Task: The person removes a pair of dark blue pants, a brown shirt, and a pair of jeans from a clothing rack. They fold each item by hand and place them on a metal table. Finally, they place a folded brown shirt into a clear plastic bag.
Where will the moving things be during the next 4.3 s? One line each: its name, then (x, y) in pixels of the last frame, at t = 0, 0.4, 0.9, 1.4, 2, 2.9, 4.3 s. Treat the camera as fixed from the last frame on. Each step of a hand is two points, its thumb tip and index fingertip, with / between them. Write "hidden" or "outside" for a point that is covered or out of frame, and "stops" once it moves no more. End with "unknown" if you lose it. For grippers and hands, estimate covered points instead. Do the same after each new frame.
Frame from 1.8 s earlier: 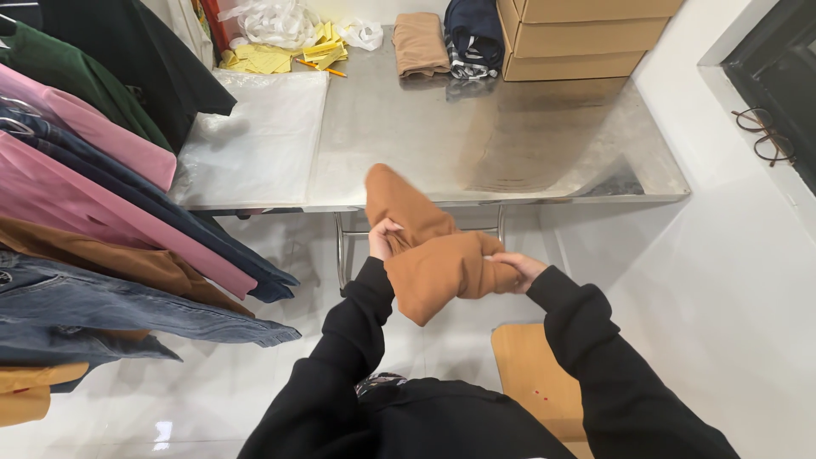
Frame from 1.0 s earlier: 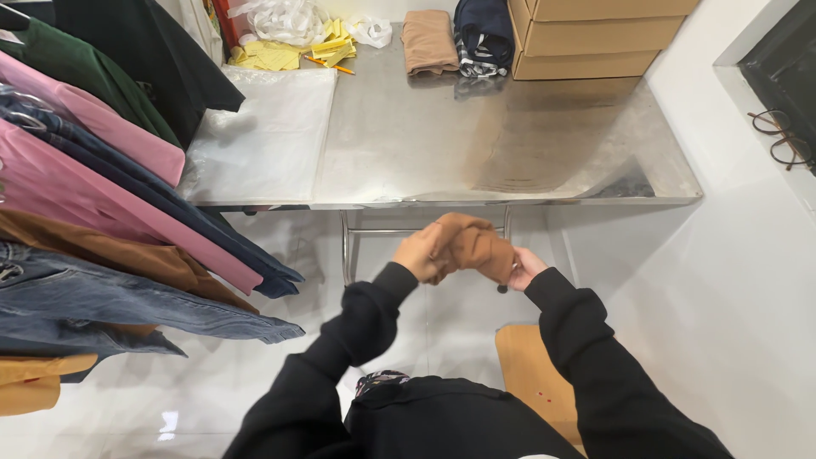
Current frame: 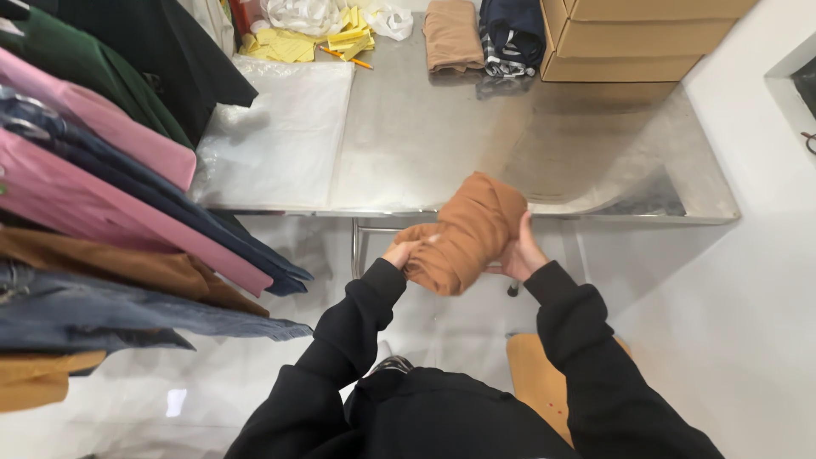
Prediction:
rust-orange garment: (465, 236) (439, 235) (417, 187) (455, 88) (480, 12) (471, 19) (472, 24)
left hand: (438, 235)/(436, 233) (424, 228)/(428, 209) (413, 152)/(418, 152) (453, 61)/(429, 80) (481, 19)/(461, 14) (478, 47)/(473, 39) (349, 138)/(364, 139)
right hand: (533, 203)/(480, 228) (490, 188)/(473, 209) (430, 168)/(433, 183) (470, 94)/(473, 102) (486, 24)/(507, 35) (460, 41)/(466, 30) (484, 130)/(480, 126)

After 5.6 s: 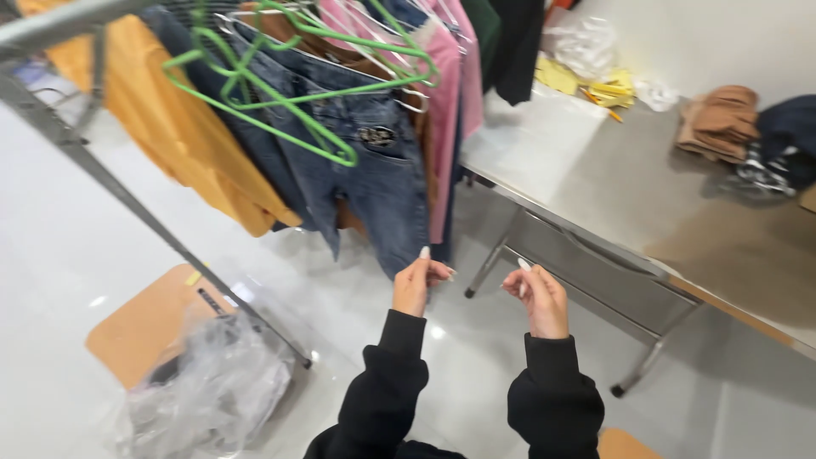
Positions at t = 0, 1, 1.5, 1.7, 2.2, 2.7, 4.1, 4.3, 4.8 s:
blue jeans: (363, 172) (312, 155) (310, 149) (313, 146) (331, 146) (362, 183) (421, 245) (466, 275) (564, 355)
left hand: (427, 252)/(448, 276) (385, 153)/(399, 159) (384, 148)/(404, 158) (382, 151)/(395, 173) (391, 134)/(370, 109) (403, 163)/(397, 152) (428, 243)/(433, 216) (443, 269)/(456, 244) (493, 263)/(492, 250)
right hand: (526, 269)/(524, 290) (387, 134)/(378, 121) (365, 144)/(365, 134) (363, 148)/(366, 138) (393, 129)/(401, 129) (435, 154)/(437, 159) (485, 200)/(497, 211) (519, 258)/(547, 254) (685, 376)/(715, 397)

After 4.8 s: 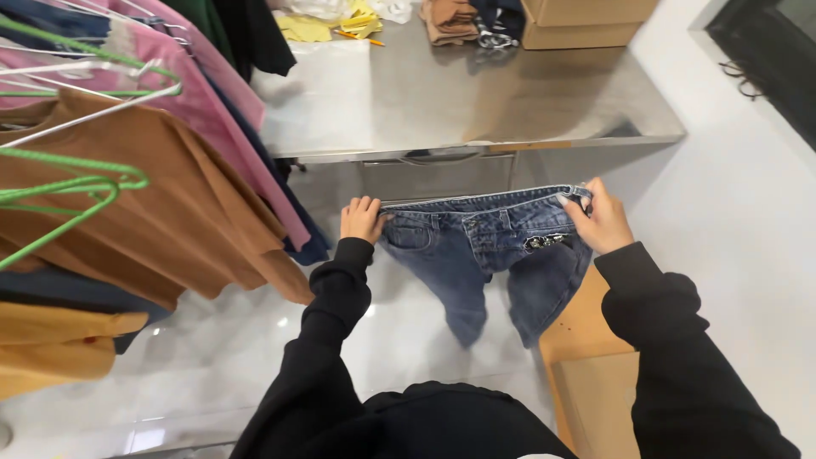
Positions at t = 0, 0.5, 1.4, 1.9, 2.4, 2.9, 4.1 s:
blue jeans: (487, 249) (498, 273) (481, 265) (484, 266) (496, 271) (506, 268) (473, 275)
left hand: (387, 219)/(379, 209) (418, 207)/(409, 211) (506, 215)/(493, 213) (509, 223)/(495, 218) (520, 222)/(507, 213) (494, 260)/(448, 192) (414, 210)/(409, 213)
right hand: (562, 203)/(585, 203) (596, 213)/(611, 214) (528, 193)/(539, 198) (525, 201)/(526, 177) (501, 231)/(517, 181) (543, 194)/(541, 168) (524, 198)/(526, 212)

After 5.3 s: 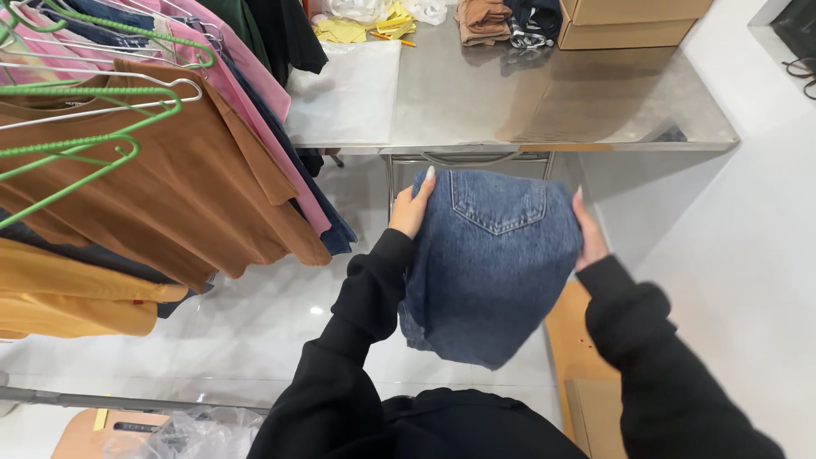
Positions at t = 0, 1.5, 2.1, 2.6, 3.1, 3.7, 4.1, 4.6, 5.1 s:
blue jeans: (491, 261) (479, 246) (467, 252) (467, 204) (471, 106) (468, 100) (494, 82) (507, 82) (528, 15)
left hand: (439, 170)/(440, 197) (441, 221)/(412, 196) (423, 187)/(415, 196) (430, 138)/(415, 149) (447, 86)/(431, 84) (445, 48)/(418, 31) (471, 34)/(444, 52) (481, 31)/(460, 61) (466, 16)/(489, 53)
right hand: (574, 192)/(547, 201) (512, 190)/(522, 207) (541, 224)/(548, 181) (508, 170)/(534, 154) (521, 91)/(511, 96) (533, 59)/(521, 70) (547, 27)/(532, 52) (536, 41)/(544, 61) (574, 6)/(565, 20)

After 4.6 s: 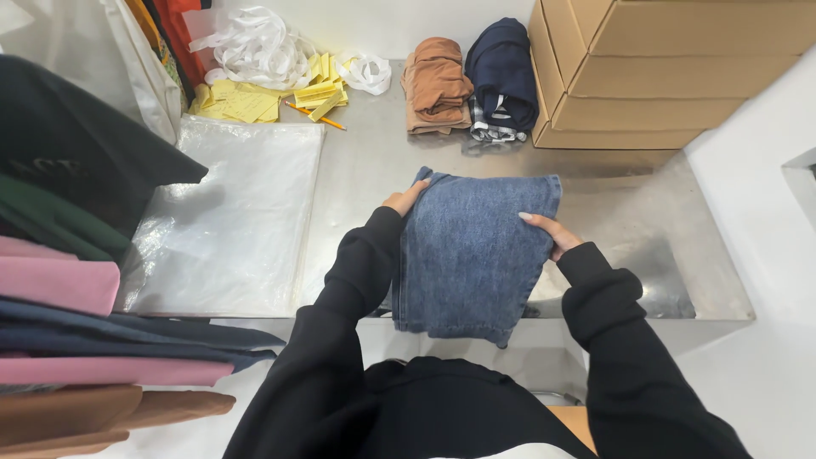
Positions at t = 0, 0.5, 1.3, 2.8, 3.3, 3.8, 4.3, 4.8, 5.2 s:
blue jeans: (472, 252) (504, 177) (448, 199) (510, 34) (515, 46) (520, 32) (518, 35) (503, 43) (503, 43)
left hand: (434, 183)/(409, 197) (408, 176)/(446, 223) (409, 183)/(431, 188) (491, 48)/(474, 60) (510, 57)/(480, 57) (528, 40)/(530, 22) (527, 43)/(526, 37) (468, 96)/(472, 94) (474, 160)/(462, 155)
right hand: (516, 212)/(525, 212) (575, 178)/(558, 176) (540, 199)/(521, 195) (517, 38)/(550, 58) (530, 60)/(534, 91) (538, 53)/(539, 101) (516, 100)/(525, 63) (518, 128)/(519, 116) (482, 138)/(478, 132)

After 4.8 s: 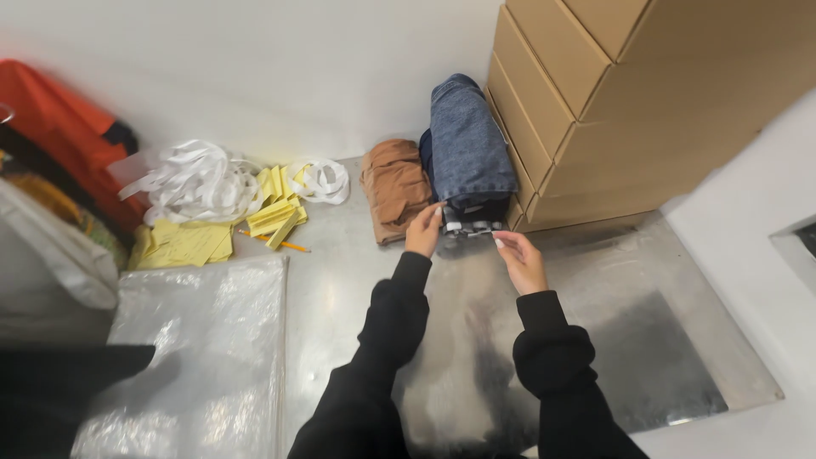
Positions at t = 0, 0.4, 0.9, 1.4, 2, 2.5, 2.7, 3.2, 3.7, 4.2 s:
left hand: (439, 207)/(442, 200) (465, 318)/(451, 310) outside outside outside outside outside outside outside outside
right hand: (498, 243)/(496, 230) (468, 287)/(462, 278) (360, 418)/(358, 403) outside outside outside outside outside outside outside

